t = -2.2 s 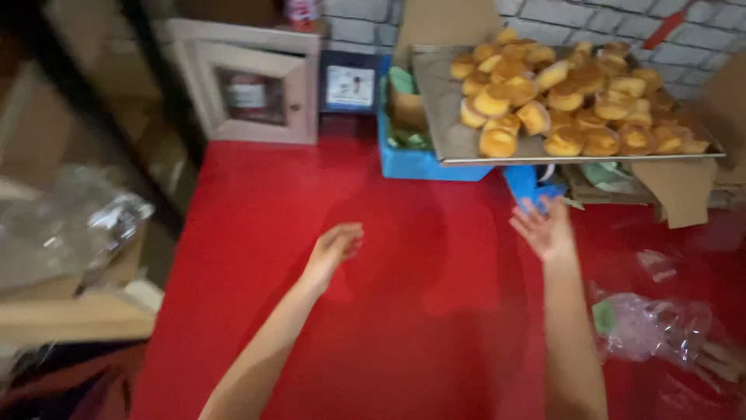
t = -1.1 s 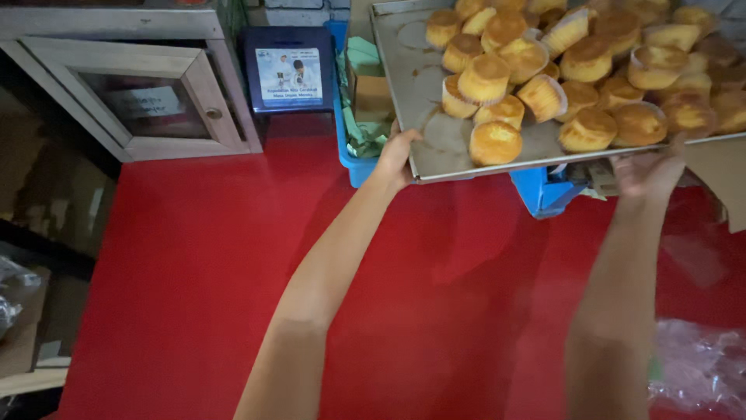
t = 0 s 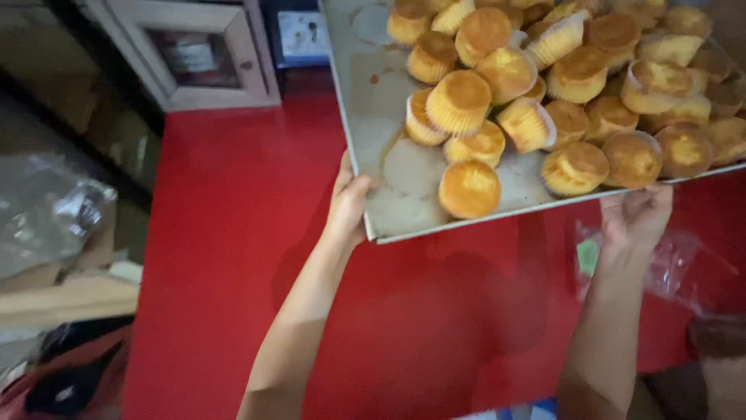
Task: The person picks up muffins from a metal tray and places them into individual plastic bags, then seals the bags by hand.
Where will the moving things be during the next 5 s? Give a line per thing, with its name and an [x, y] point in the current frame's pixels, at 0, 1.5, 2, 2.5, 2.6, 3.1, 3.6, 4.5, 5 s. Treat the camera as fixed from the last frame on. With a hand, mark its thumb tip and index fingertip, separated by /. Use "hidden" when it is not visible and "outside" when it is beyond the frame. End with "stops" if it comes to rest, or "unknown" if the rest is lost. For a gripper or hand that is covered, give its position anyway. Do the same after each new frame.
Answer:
metal tray of muffins: [542, 93] [382, 315] [401, 308] [408, 306] [400, 313] [426, 279] [420, 277] [438, 277] [464, 254]
golden muffin in paper liner: [459, 103] [308, 336] [326, 331] [327, 333] [323, 335] [352, 316] [343, 313] [362, 312] [394, 279]
left hand: [380, 192]/[370, 151] [247, 416]/[233, 368] [260, 394]/[249, 354] [239, 389]/[240, 360] [239, 391]/[240, 359] [273, 378]/[253, 341] [268, 379]/[261, 351] [283, 361]/[280, 339] [319, 322]/[317, 301]
right hand: [645, 186]/[649, 155] [477, 395]/[478, 365] [489, 398]/[492, 372] [491, 402]/[485, 378] outside/[485, 391] [496, 414]/[488, 418] [507, 409]/[496, 396] [551, 397]/[551, 377] [560, 367]/[561, 352]

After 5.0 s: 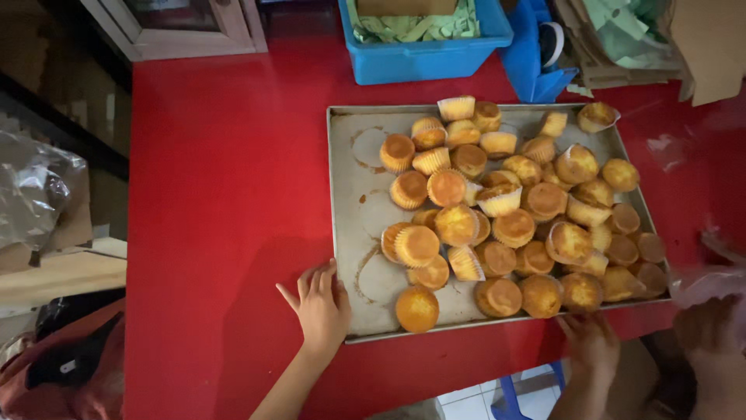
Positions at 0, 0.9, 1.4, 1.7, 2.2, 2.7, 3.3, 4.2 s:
metal tray of muffins: [492, 217] [503, 207] [508, 195] [512, 190] [517, 193] [513, 198] [513, 198] [519, 206]
golden muffin in paper liner: [416, 245] [428, 225] [438, 212] [441, 206] [454, 214] [449, 229] [449, 229] [455, 222]
left hand: [340, 293]/[336, 272] [355, 272]/[351, 259] [364, 260]/[361, 244] [367, 253]/[362, 240] [386, 271]/[372, 244] [281, 346]/[271, 328] [143, 387]/[112, 385] [388, 281]/[364, 248]
right hand: [584, 327]/[585, 312] [590, 305]/[597, 299] [598, 296]/[608, 288] [601, 289]/[615, 285] [606, 293]/[612, 277] [568, 307]/[580, 292] [548, 300]/[563, 297] [548, 289]/[572, 289]

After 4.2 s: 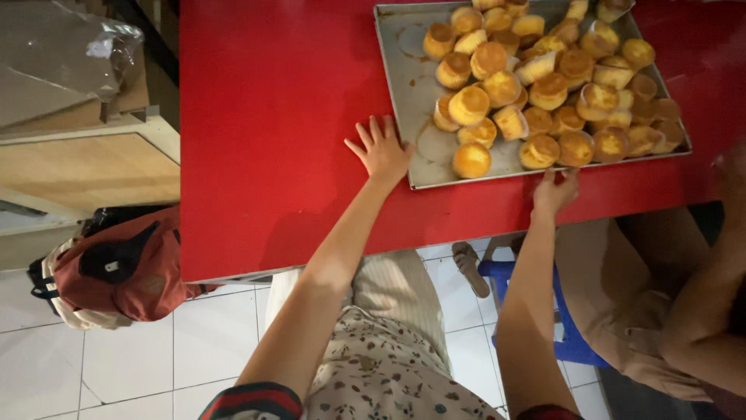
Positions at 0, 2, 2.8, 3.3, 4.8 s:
left hand: [408, 154]/[387, 126] [343, 141]/[357, 135] [322, 132]/[331, 143] [335, 135]/[313, 145] [311, 141]/[299, 124]
right hand: [551, 169]/[572, 168] [359, 115]/[355, 99] [321, 143]/[323, 121] [321, 144]/[339, 111] [450, 128]/[463, 104]

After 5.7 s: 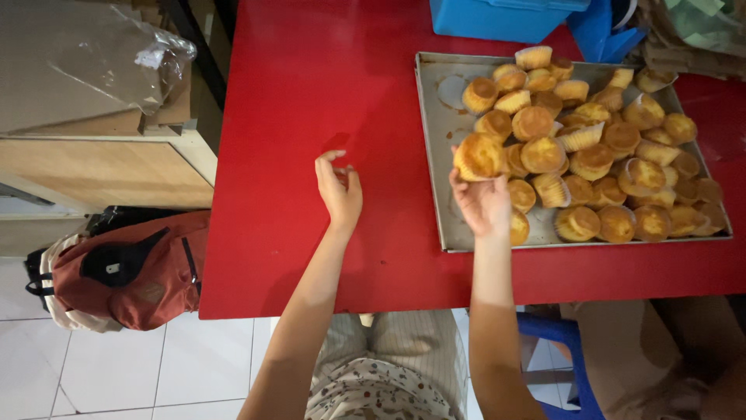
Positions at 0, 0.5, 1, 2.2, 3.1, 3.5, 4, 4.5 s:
golden muffin in paper liner: [479, 157] [440, 171] [424, 190] [418, 185] [454, 140] [460, 140] [451, 146] [451, 146]
left hand: [348, 177]/[343, 163] [374, 183]/[364, 159] [418, 220]/[410, 176] [408, 212]/[403, 180] [394, 182]/[404, 177] [392, 179]/[402, 174] [365, 172]/[373, 167] [368, 178]/[375, 172]
right hand: [500, 170]/[475, 154] [460, 179]/[436, 173] [450, 186]/[437, 175] [418, 216]/[431, 177] [445, 139]/[460, 147] [434, 143]/[474, 135] [476, 189]/[489, 172] [399, 185]/[415, 153]

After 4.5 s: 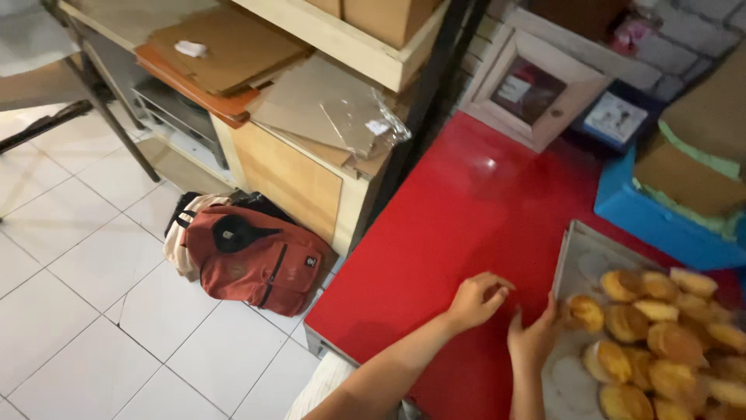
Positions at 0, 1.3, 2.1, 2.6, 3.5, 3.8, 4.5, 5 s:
left hand: [505, 296]/[513, 295] [514, 322]/[518, 320] [507, 317]/[514, 311] [505, 318]/[513, 311] [500, 309]/[501, 266] [498, 309]/[498, 265] [498, 313]/[498, 268] [497, 318]/[497, 274]
right hand: [519, 317]/[552, 300] [531, 329]/[557, 315] [521, 329]/[547, 311] [522, 330]/[549, 313] stops

